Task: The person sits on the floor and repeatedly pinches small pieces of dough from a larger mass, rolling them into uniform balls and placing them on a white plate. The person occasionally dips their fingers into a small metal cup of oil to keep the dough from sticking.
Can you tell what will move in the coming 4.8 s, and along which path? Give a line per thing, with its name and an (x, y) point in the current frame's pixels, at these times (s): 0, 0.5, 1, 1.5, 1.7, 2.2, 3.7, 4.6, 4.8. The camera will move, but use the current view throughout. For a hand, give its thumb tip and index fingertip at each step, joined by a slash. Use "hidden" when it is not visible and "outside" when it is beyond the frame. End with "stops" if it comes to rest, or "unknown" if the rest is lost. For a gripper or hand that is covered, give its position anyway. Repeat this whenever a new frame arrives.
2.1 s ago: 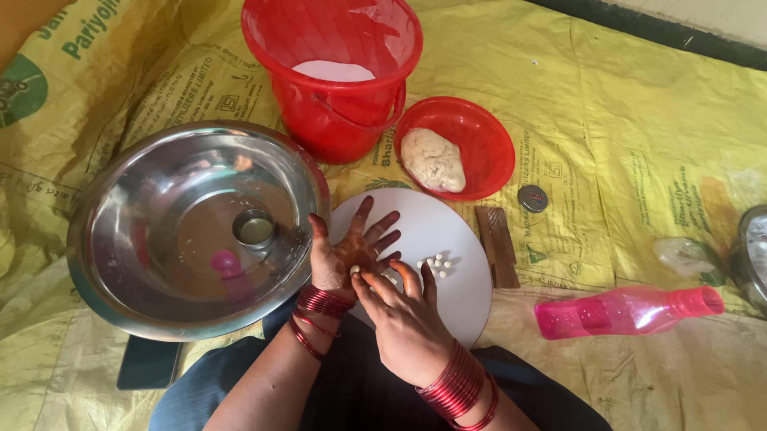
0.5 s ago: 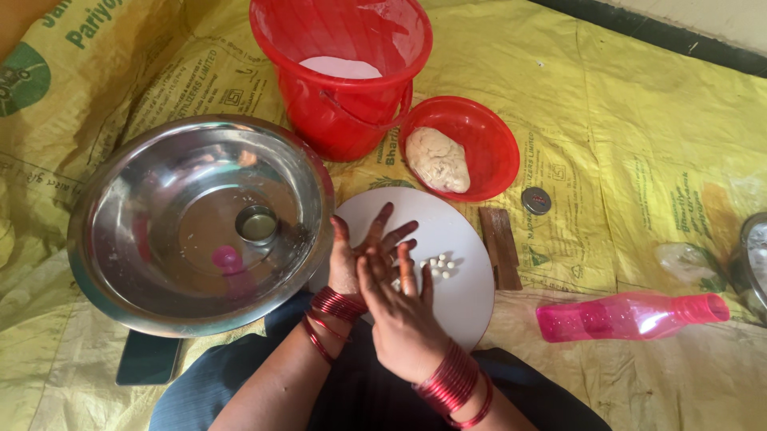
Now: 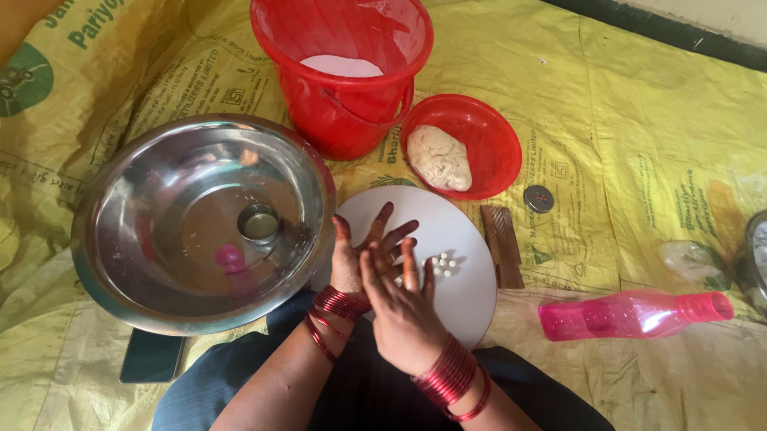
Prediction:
small dough ball: hidden hidden (412, 258) (407, 261) (402, 261) (389, 234) hidden hidden hidden
small dough ball: hidden hidden hidden hidden hidden hidden hidden (431, 260) (404, 262)
left hand: (327, 214)/(390, 206) (325, 216)/(389, 205) (399, 253)/(412, 253) (398, 261)/(406, 253) (393, 260)/(397, 258) (375, 226)/(388, 233) (389, 274)/(378, 262) (388, 263)/(385, 262) (390, 254)/(394, 263)
right hand: (381, 307)/(369, 250) (381, 280)/(383, 249) (401, 265)/(408, 247) (404, 264)/(409, 260) (402, 267)/(409, 264) (402, 304)/(383, 273) (446, 266)/(453, 266) (433, 259)/(431, 255) (411, 265)/(408, 260)

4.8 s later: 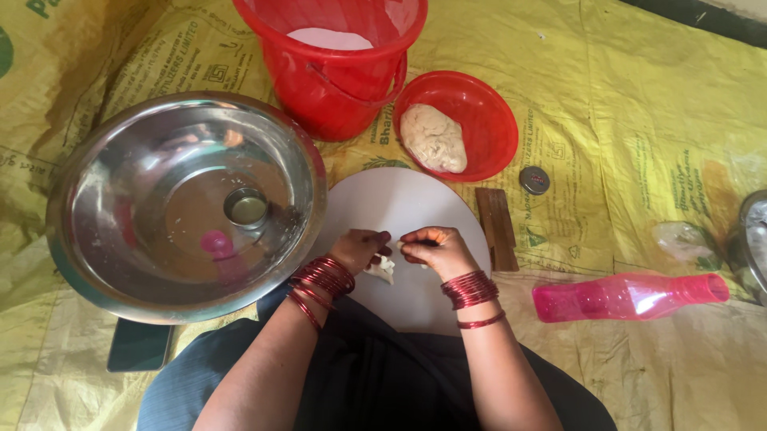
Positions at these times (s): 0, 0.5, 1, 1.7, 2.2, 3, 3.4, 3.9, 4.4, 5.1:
small dough ball: (400, 244) (392, 248) (382, 257) hidden hidden hidden hidden hidden hidden hidden
left hand: (386, 235)/(389, 244) (388, 245)/(386, 249) (374, 223)/(382, 223) (382, 244)/(371, 231) (379, 228)/(371, 227) (388, 240)/(393, 247) (386, 242)/(385, 248) (368, 224)/(374, 222) (373, 225)/(369, 236) (379, 232)/(371, 227)
right hand: (408, 247)/(404, 241) (400, 246)/(399, 242) (387, 266)/(381, 266) (374, 251)/(376, 235) (440, 255)/(446, 254) (394, 245)/(393, 237) (395, 240)/(399, 234) (376, 267)/(376, 261) (376, 259)/(377, 251) (443, 242)/(442, 234)

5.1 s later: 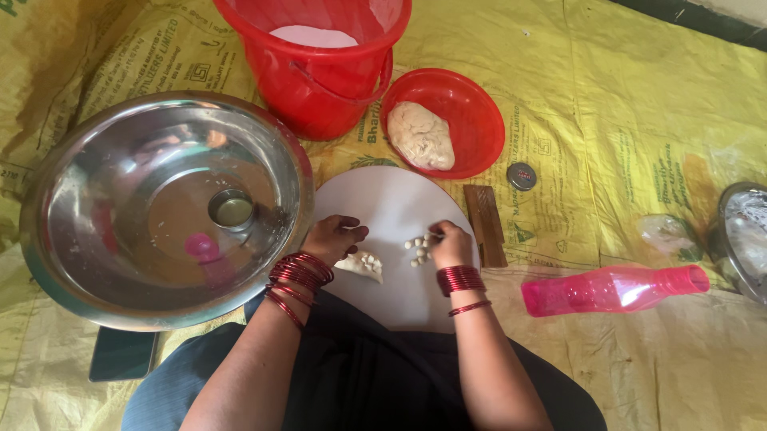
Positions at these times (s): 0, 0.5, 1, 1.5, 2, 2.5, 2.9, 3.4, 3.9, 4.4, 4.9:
left hand: (365, 231)/(356, 225) (359, 232)/(357, 229) (369, 238)/(372, 247) (361, 230)/(363, 235) (357, 223)/(362, 221) (355, 233)/(354, 227) (368, 244)/(357, 235) (362, 239)/(353, 235) (364, 236)/(371, 240) (360, 249)/(348, 250) (356, 233)/(360, 229)
right hand: (430, 238)/(428, 231) (413, 251)/(425, 247) (373, 247)/(371, 238) (380, 236)/(378, 237) (363, 274)/(362, 269) (359, 273)/(362, 263) (357, 254)/(362, 244) (410, 244)/(411, 237) (374, 242)/(372, 237) (371, 256)/(375, 252) (362, 263)/(361, 260)

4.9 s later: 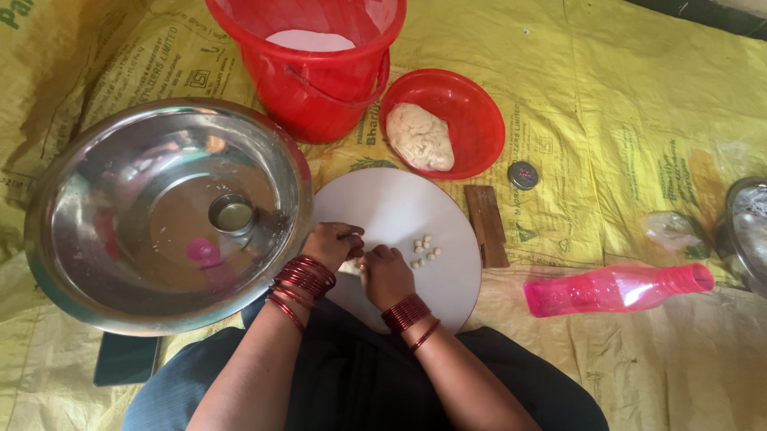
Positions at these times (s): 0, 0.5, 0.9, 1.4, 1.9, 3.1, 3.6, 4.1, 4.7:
left hand: (359, 236)/(363, 232) (370, 227)/(365, 247) (353, 214)/(365, 230) (354, 220)/(362, 230) (362, 224)/(372, 234) (374, 236)/(377, 227) (388, 233)/(394, 226) (383, 231)/(388, 238) (380, 233)/(384, 239)
right hand: (365, 266)/(365, 264) (368, 247)/(373, 230) (439, 233)/(444, 231) (369, 276)/(359, 267) (395, 243)/(391, 233) (389, 239)/(389, 232) (400, 236)/(406, 229) (388, 244)/(388, 216) (383, 251)/(389, 213)

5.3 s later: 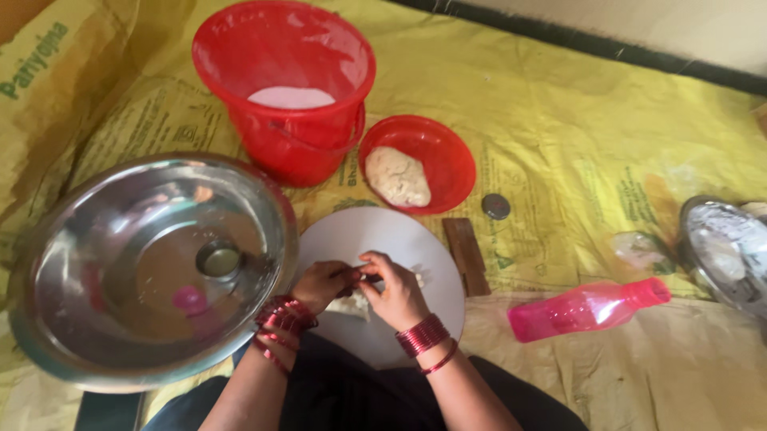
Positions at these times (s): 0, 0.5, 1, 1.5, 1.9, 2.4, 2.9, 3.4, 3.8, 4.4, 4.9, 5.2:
small dough piece: (363, 275) (367, 280) (387, 267) hidden hidden hidden hidden hidden hidden hidden hidden hidden
small dough ball: hidden hidden hidden hidden hidden hidden (437, 261) (409, 265) (418, 253) (370, 277) (373, 279) (366, 290)
left hand: (355, 274)/(356, 282) (360, 277)/(360, 287) (377, 264)/(376, 263) (350, 239)/(350, 251) (355, 252)/(361, 248) (356, 242)/(365, 253) (357, 243)/(365, 254) (363, 255)/(366, 253) (361, 263)/(369, 257) (368, 272)/(367, 282) (358, 257)/(365, 248) (362, 255)/(368, 249)
right hand: (359, 281)/(363, 258) (364, 286)/(378, 265) (385, 271)/(401, 254) (468, 232)/(468, 232) (442, 258)/(443, 254) (441, 262)/(443, 259) (422, 248)/(421, 244) (391, 252)/(392, 247) (410, 255)/(410, 248) (375, 279)/(380, 260) (372, 283)/(375, 277) (364, 291)/(365, 288)

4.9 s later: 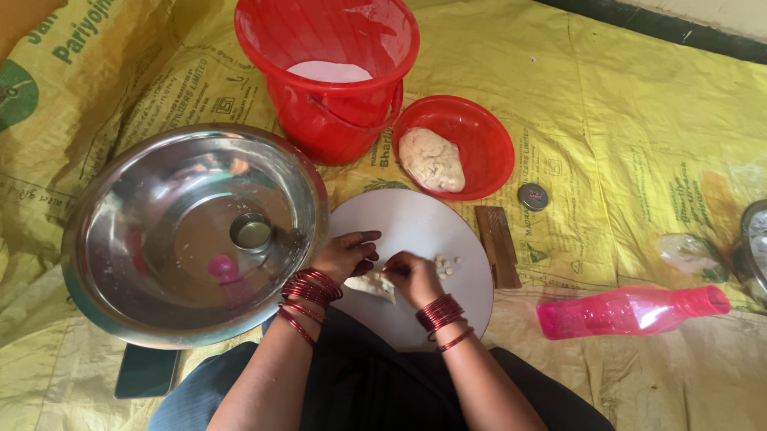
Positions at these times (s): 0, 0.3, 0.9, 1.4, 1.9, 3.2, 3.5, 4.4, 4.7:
small dough piece: hidden hidden hidden hidden (381, 278) (384, 272) (361, 259) hidden hidden
left hand: (371, 248)/(378, 239) (375, 246)/(381, 240) (382, 247)/(376, 268) (370, 275)/(365, 267) (370, 278)/(364, 268) (349, 216)/(392, 222) (313, 212)/(372, 206) (295, 216)/(355, 200) (306, 228)/(361, 211)
right hand: (384, 274)/(387, 268) (376, 282)/(377, 279) (379, 261)/(379, 256) (450, 253)/(452, 247) (391, 282)/(388, 273) (390, 273)/(385, 263) (371, 271)/(366, 257) (377, 289)/(349, 244) (370, 283)/(363, 273)

